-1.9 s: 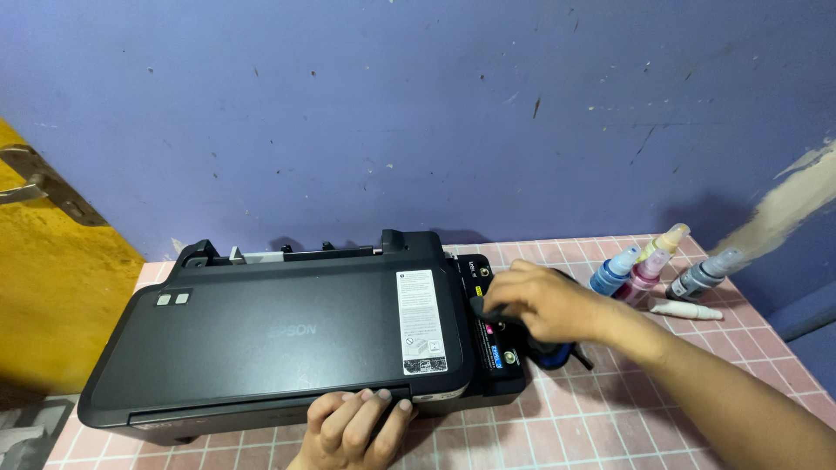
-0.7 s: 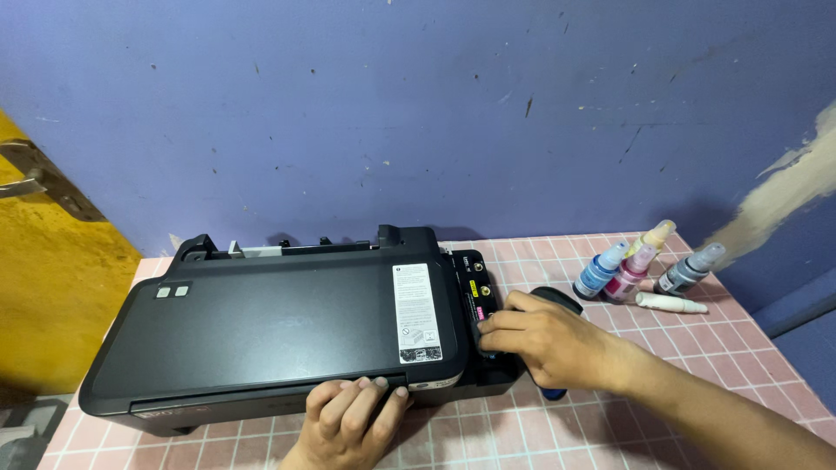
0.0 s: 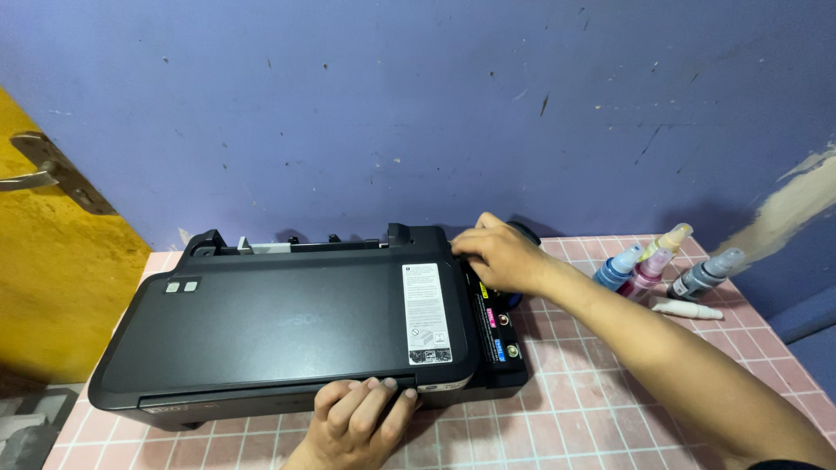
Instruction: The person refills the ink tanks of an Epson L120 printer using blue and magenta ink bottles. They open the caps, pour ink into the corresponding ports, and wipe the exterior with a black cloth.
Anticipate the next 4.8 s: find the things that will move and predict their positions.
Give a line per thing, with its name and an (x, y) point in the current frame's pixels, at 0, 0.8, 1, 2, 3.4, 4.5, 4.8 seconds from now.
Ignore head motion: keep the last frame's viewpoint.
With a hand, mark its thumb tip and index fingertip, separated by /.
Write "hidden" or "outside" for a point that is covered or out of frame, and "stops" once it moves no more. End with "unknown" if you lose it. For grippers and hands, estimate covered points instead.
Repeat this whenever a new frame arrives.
black cloth with blue edge: (519, 255) (556, 382) (557, 389) (624, 400) (575, 374) (529, 264) (506, 246)
left hand: (428, 407)/(410, 391) (417, 399)/(409, 394) (419, 403)/(409, 395) (414, 398)/(413, 392) (418, 400)/(412, 394) (438, 410)/(410, 394) (437, 409)/(409, 392)
right hand: (473, 262)/(452, 253) (499, 427)/(477, 398) (502, 436)/(482, 403) (543, 406)/(531, 370) (511, 405)/(490, 378) (480, 274)/(466, 260) (465, 245)/(455, 224)

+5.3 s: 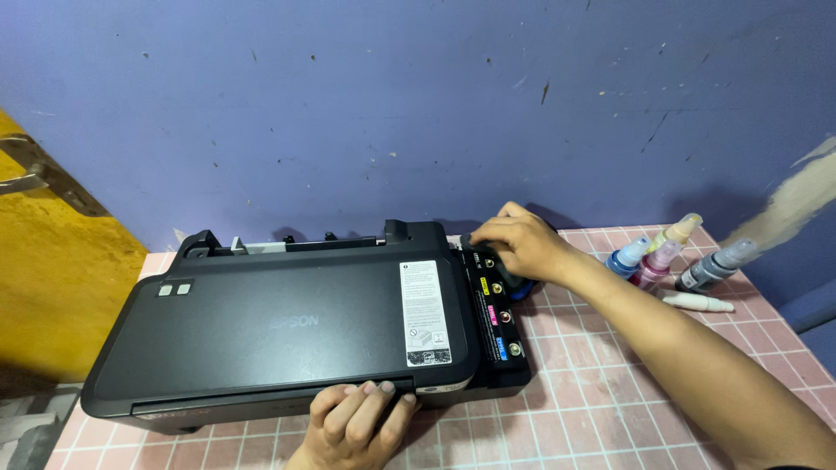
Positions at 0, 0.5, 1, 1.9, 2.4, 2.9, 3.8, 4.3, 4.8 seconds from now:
black cloth with blue edge: (513, 272) (524, 273) (510, 268) (537, 280) (531, 305) (518, 286) (549, 307) (539, 341) (558, 357)
left hand: (438, 411)/(409, 393) (419, 402)/(410, 397) (423, 405)/(410, 396) (421, 404)/(408, 398) (417, 401)/(408, 398) (425, 407)/(408, 399) (414, 401)/(404, 399) (414, 401)/(407, 396) (420, 407)/(409, 397)
right hand: (492, 245)/(475, 240) (515, 238)/(499, 233) (501, 242)/(478, 237) (496, 260)/(479, 248) (523, 286)/(510, 277) (504, 265)/(496, 246) (505, 295)/(482, 286) (528, 314)/(515, 299) (547, 327)/(533, 314)

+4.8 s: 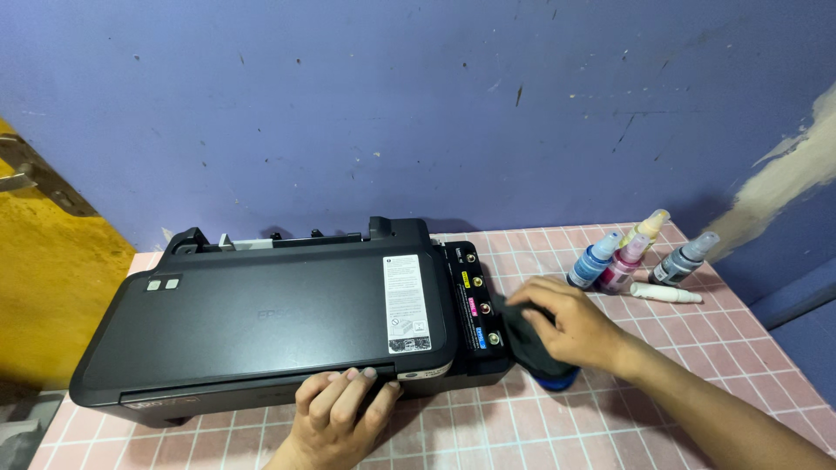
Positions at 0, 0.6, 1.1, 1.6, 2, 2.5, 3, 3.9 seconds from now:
black cloth with blue edge: (536, 345) (526, 355) (555, 381) (535, 344) (530, 371) (517, 310) (511, 298) (563, 389)
right hand: (525, 317)/(512, 305) (523, 334)/(502, 329) (539, 344)/(526, 339) (512, 367)/(485, 354) (534, 371)/(520, 358) (498, 275)/(492, 264) (495, 285)/(485, 256) (500, 405)/(481, 362)

